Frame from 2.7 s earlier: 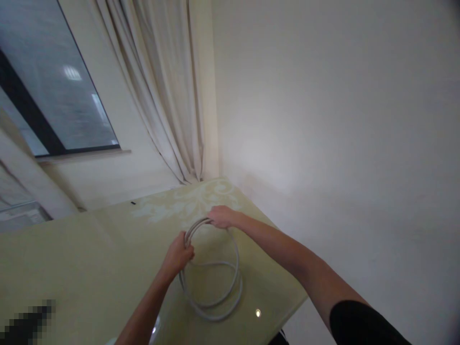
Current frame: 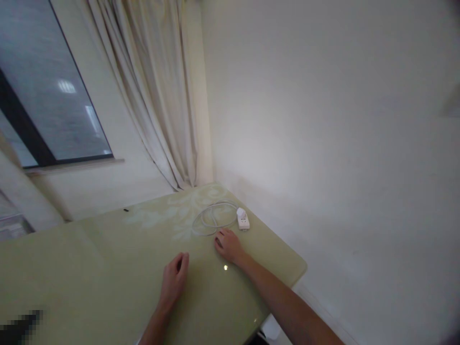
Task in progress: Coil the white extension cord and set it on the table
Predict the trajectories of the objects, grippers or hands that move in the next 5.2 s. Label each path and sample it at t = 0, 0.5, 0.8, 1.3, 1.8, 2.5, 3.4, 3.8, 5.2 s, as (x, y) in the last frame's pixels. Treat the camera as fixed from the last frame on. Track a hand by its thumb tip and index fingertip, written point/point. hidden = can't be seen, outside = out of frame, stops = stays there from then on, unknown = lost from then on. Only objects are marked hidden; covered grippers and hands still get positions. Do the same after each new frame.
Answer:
white extension cord: (220, 218) (220, 218) (220, 218) (220, 218) (220, 218) (217, 222) (142, 226) (160, 229) (190, 218)
left hand: (189, 254)/(185, 269) (198, 258)/(190, 276) (196, 257)/(191, 274) (194, 261)/(188, 278) (197, 268)/(193, 281) (198, 266)/(196, 278) (143, 245)/(158, 231) (160, 244)/(155, 242) (134, 264)/(126, 262)
right hand: (215, 241)/(215, 241) (215, 238)/(216, 239) (216, 238)/(217, 241) (218, 235)/(219, 241) (222, 217)/(220, 212) (224, 204)/(226, 201) (164, 188)/(168, 194) (149, 200)/(161, 207) (216, 189)/(221, 197)

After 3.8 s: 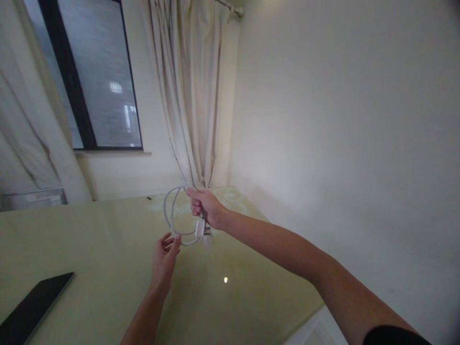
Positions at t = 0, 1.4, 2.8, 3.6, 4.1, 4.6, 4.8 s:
white extension cord: (187, 218) (212, 214) (237, 206) (256, 206) (239, 218) (216, 228) (209, 234)
left hand: (181, 234)/(174, 233) (153, 250)/(145, 247) (179, 165)/(178, 174) (225, 211)/(228, 212) unknown
right hand: (184, 187)/(192, 196) (242, 189)/(245, 199) (297, 160)/(292, 171) (325, 148)/(314, 151) (316, 152)/(309, 155) (242, 178)/(239, 181) (225, 196)/(221, 196)

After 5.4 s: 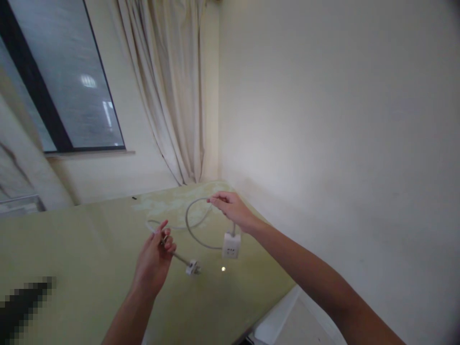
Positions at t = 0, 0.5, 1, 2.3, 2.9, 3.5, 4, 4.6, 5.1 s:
white extension cord: (195, 230) (210, 237) (217, 227) (208, 233) (211, 223) (213, 231) (220, 233) (215, 233) (215, 243)
left hand: (165, 228)/(166, 224) (170, 237)/(171, 231) (214, 216)/(213, 214) (205, 227)/(215, 232) (164, 255)/(160, 270) (94, 271)/(84, 275) (141, 237)/(145, 231) (172, 236)/(173, 243) (188, 246)/(186, 237)
right hand: (210, 199)/(208, 204) (220, 198)/(225, 201) (209, 205)/(208, 213) (209, 197)/(207, 203) (271, 161)/(271, 164) (345, 174)/(340, 172) (290, 165)/(285, 165) (191, 228)/(188, 237) (184, 241)/(183, 233)

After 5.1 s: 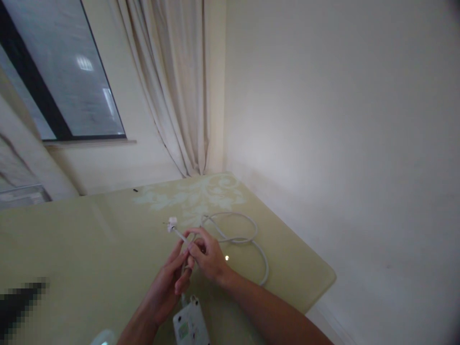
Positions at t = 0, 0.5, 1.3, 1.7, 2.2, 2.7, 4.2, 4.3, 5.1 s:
white extension cord: (223, 244) (224, 241) (217, 245) (210, 241) (215, 243) (208, 244) (202, 273) (201, 274) (198, 260)
left hand: (192, 248)/(191, 236) (190, 252)/(185, 262) (179, 248)/(179, 242) (177, 242)/(180, 236) (186, 264)/(193, 247) (182, 246)/(184, 238) (195, 243)/(200, 247) (191, 241)/(198, 246) (179, 243)/(179, 239)
right hand: (188, 242)/(187, 232) (195, 231)/(186, 239) (193, 252)/(184, 234) (184, 257)/(190, 245) (196, 233)/(184, 255) (196, 253)/(190, 263) (194, 242)/(193, 249) (194, 241)/(193, 249) outside/(197, 300)

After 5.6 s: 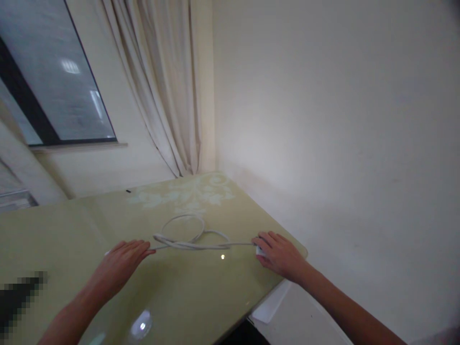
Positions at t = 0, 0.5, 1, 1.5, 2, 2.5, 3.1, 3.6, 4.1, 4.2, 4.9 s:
white extension cord: (190, 238) (188, 224) (182, 205) (178, 222) (179, 226) (153, 222) (141, 224) (125, 229) (125, 229) (125, 229) (130, 233)
left hand: (147, 257)/(149, 253) (124, 247)/(119, 251) (150, 225)/(151, 220) (187, 223)/(181, 223) (174, 216)/(168, 206) (145, 222)/(151, 213) (122, 237)/(134, 231) (146, 235)/(150, 234) (177, 251)/(173, 267) (177, 252)/(173, 268) (136, 244)/(135, 238)
right hand: (259, 253)/(253, 241) (290, 220)/(286, 216) (236, 203)/(228, 198) (203, 219)/(207, 219) (188, 227)/(194, 220) (159, 234)/(167, 222) (148, 246)/(155, 237) (186, 234)/(194, 239) (183, 240)/(196, 246) (183, 241)/(196, 247) (187, 230)/(199, 237)

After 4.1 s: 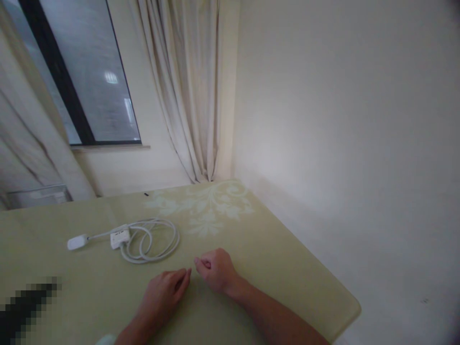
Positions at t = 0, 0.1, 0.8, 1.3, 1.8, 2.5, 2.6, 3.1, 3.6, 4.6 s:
white extension cord: (138, 241) (138, 241) (143, 244) (197, 263) (188, 260) (186, 256) (186, 254) (184, 253) (184, 247) (176, 250)
left hand: (189, 272)/(183, 290) (189, 273)/(184, 292) (148, 256)/(147, 248) (177, 267)/(182, 265) (155, 258)/(158, 263) (156, 253)/(155, 262) (153, 253)/(155, 253) (155, 253)/(148, 243) (187, 272)/(183, 277) (203, 239)/(203, 221)
right hand: (197, 261)/(211, 270) (196, 262)/(210, 271) (201, 247)/(214, 258) (209, 242)/(213, 239) (240, 215)/(242, 215) (254, 206)/(249, 214) (248, 208)/(244, 215) (225, 223)/(224, 231) (240, 211)/(241, 213) (205, 248)/(202, 235)

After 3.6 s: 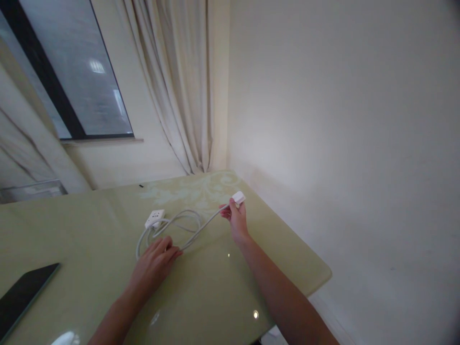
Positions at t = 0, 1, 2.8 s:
white extension cord: (176, 229) (168, 231) (198, 218)
left hand: (181, 252)/(178, 256) (195, 223)/(195, 208) (187, 230)/(189, 234)
right hand: (230, 197)/(232, 200) (196, 230)/(194, 219) (206, 153)/(203, 167)

